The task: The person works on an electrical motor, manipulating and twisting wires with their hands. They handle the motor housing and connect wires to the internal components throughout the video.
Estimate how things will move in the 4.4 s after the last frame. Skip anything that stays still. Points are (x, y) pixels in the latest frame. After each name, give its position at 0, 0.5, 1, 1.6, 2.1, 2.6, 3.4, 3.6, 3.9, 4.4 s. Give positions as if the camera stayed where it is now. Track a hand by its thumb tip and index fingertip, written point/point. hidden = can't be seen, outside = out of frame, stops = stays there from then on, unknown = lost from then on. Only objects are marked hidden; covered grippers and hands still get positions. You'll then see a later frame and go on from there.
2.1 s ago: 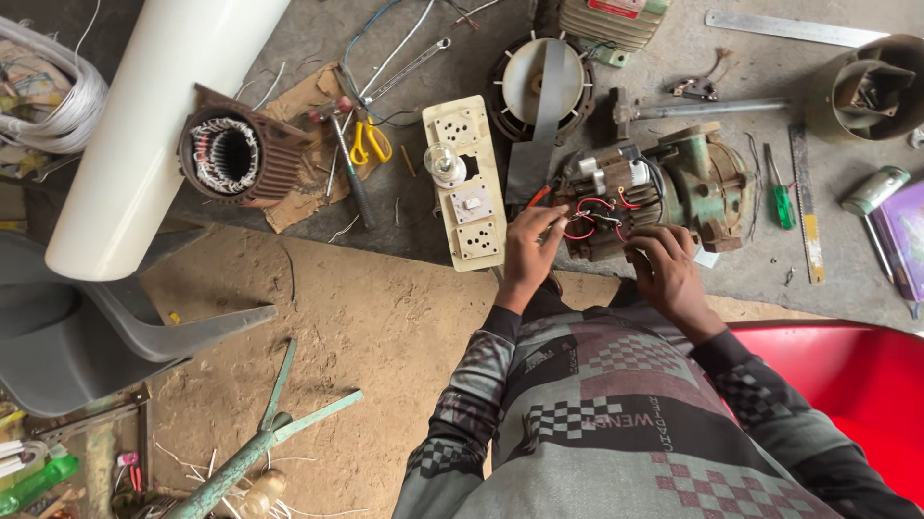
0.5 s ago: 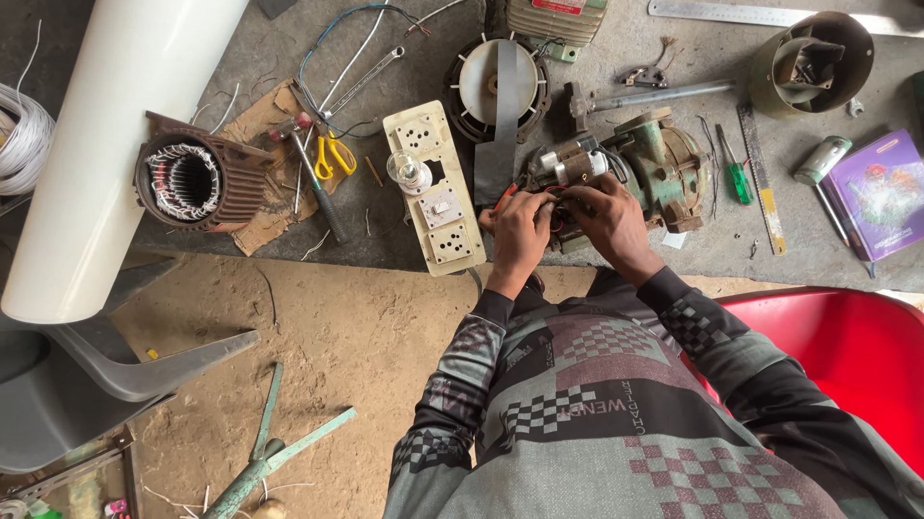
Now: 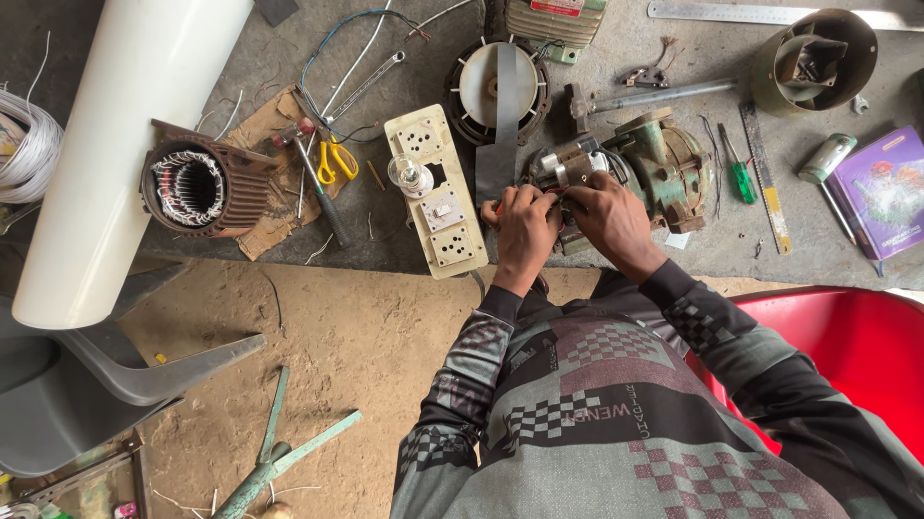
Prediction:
left hand: (559, 209)/(555, 199) (565, 207)/(556, 202) (552, 216)/(549, 203) (549, 214)/(537, 207) (551, 216)/(543, 206) (562, 220)/(551, 211) stops
right hand: (569, 204)/(566, 194) (570, 198)/(566, 191) (568, 207)/(563, 193) (569, 201)/(567, 193) (569, 204)/(565, 199) (575, 205)/(558, 193) (565, 225)/(571, 218) (570, 215)/(572, 203) stops

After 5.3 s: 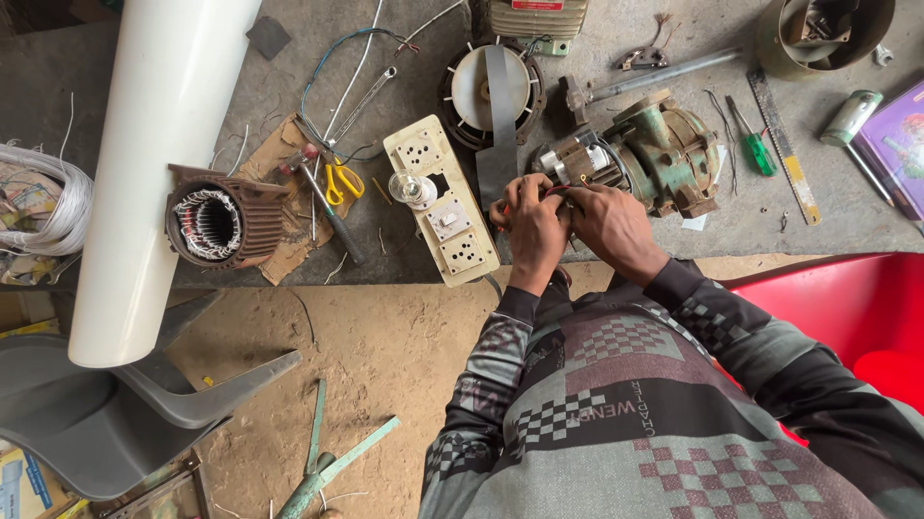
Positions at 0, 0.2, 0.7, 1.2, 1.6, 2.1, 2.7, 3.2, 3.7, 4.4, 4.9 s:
left hand: (566, 211)/(560, 205) (564, 210)/(558, 203) (557, 224)/(554, 211) (554, 209)/(549, 202) (561, 196)/(558, 192) (561, 195)/(554, 195) (563, 193)/(557, 194) (564, 195)/(556, 195) (564, 195)/(556, 197) (566, 192)/(551, 179) (565, 192)/(554, 183)
right hand: (574, 207)/(573, 198) (572, 203)/(574, 199) (562, 201)/(576, 206) (560, 205)/(575, 207) (567, 204)/(579, 203) (567, 211)/(585, 204) (569, 210)/(591, 212) (573, 207)/(580, 200) stops

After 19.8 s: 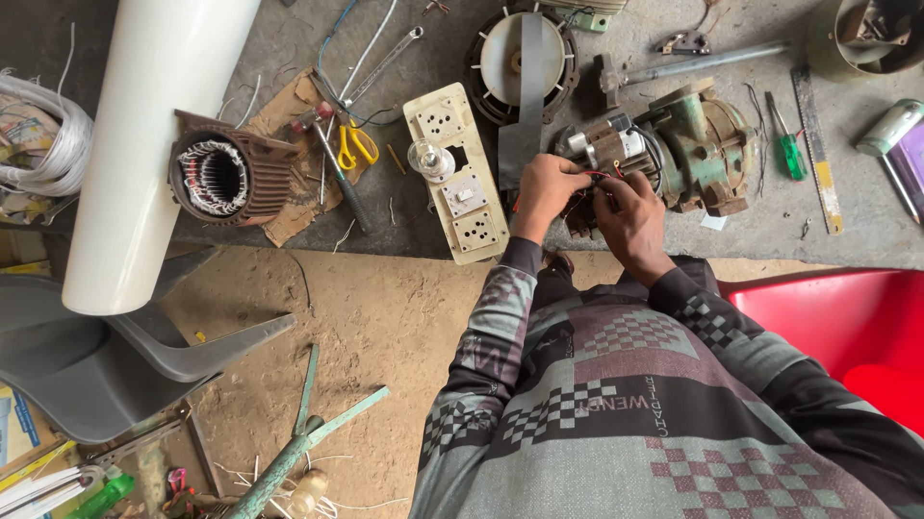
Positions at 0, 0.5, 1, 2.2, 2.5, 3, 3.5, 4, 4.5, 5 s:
left hand: (589, 177)/(581, 172) (586, 179)/(578, 176) (583, 182)/(577, 175) (584, 180)/(575, 158) (600, 204)/(581, 189) (595, 199)/(580, 182) (584, 186)/(580, 183) stops
right hand: (599, 192)/(603, 181) (594, 190)/(604, 184) (594, 193)/(600, 180) (587, 209)/(596, 188) (611, 200)/(592, 177) (607, 198)/(597, 177) (604, 208)/(597, 184) (606, 214)/(606, 194) (601, 205)/(603, 187) (605, 213)/(603, 189)

